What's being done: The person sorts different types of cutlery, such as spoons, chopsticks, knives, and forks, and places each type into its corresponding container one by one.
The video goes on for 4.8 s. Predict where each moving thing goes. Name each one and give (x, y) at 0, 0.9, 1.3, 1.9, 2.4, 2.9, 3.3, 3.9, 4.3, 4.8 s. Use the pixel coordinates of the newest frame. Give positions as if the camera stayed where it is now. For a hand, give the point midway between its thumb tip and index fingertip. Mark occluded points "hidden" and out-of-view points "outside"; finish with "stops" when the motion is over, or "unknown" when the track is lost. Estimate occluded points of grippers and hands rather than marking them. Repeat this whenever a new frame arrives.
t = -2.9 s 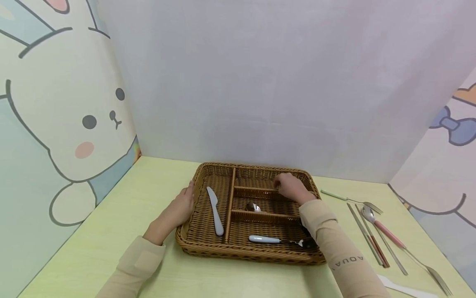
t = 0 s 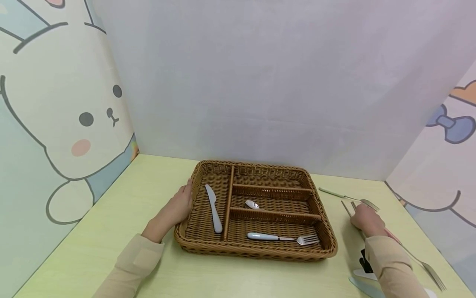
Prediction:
green-handled metal chopstick: (358, 228) (356, 217) (346, 204) (329, 191) (306, 183) (286, 182) (279, 182) hidden hidden hidden
right hand: (363, 222) (357, 218) (347, 205) (325, 189) (301, 181) (281, 184) (276, 189) (276, 192) (276, 187) (291, 183)

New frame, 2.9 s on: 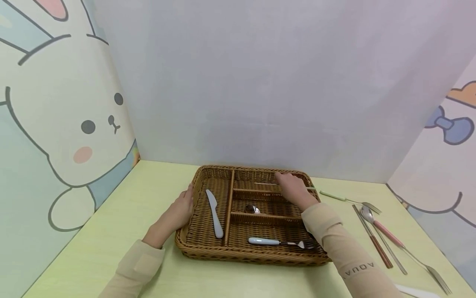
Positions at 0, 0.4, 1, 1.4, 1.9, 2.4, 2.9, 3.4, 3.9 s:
right hand: (281, 187) (277, 193) (276, 196) (276, 191) (291, 187) (320, 188) (352, 204) (371, 223) (372, 227)

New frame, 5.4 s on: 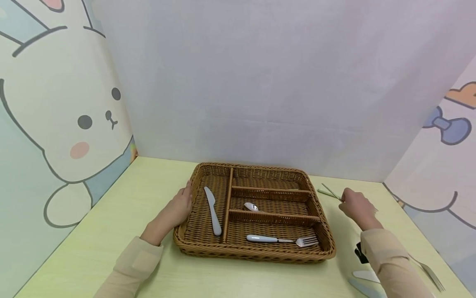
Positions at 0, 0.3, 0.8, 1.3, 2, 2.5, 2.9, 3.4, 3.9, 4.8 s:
brown-handled metal chopstick: (351, 208) (340, 199) (322, 188) (298, 183) (282, 181) hidden hidden hidden hidden hidden
right hand: (348, 208) (338, 198) (318, 187) (293, 182) (277, 187) (278, 193) (278, 188) (293, 180) (318, 184) (358, 215)

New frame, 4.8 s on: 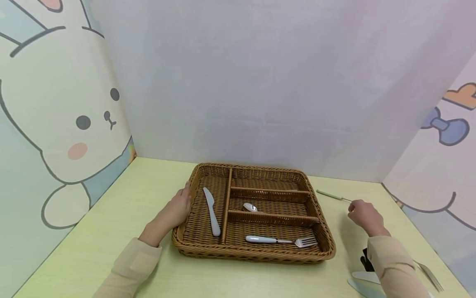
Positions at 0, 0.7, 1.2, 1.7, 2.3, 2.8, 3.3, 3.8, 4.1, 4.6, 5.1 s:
brown-handled metal chopstick: hidden (369, 234) (367, 231) (364, 228) (357, 213) (341, 199) (324, 188) (297, 181) (285, 182) (277, 186) hidden
right hand: (357, 215) (371, 228) (371, 229) (367, 228) (358, 216) (337, 198) (319, 184) (293, 180) (280, 183) (270, 187) (271, 190)

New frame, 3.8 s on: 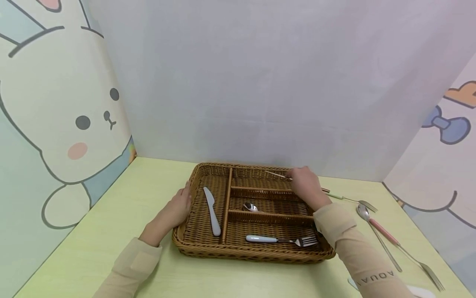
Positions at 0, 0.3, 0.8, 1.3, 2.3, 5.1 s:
brown-handled metal chopstick: (297, 180) (286, 181) (277, 186) hidden hidden hidden
right hand: (293, 179) (280, 182) (270, 186) (271, 190) (280, 185) (376, 229)

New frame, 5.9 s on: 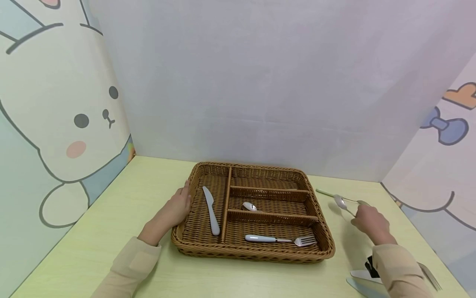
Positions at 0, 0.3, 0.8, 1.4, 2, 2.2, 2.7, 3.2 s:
long silver spoon: (364, 223) (356, 217) (334, 204) (303, 198) (285, 202) (283, 204) (277, 209) (276, 211)
right hand: (363, 225) (354, 220) (334, 209) (302, 201) (283, 204) (282, 207) (279, 213) (277, 214)

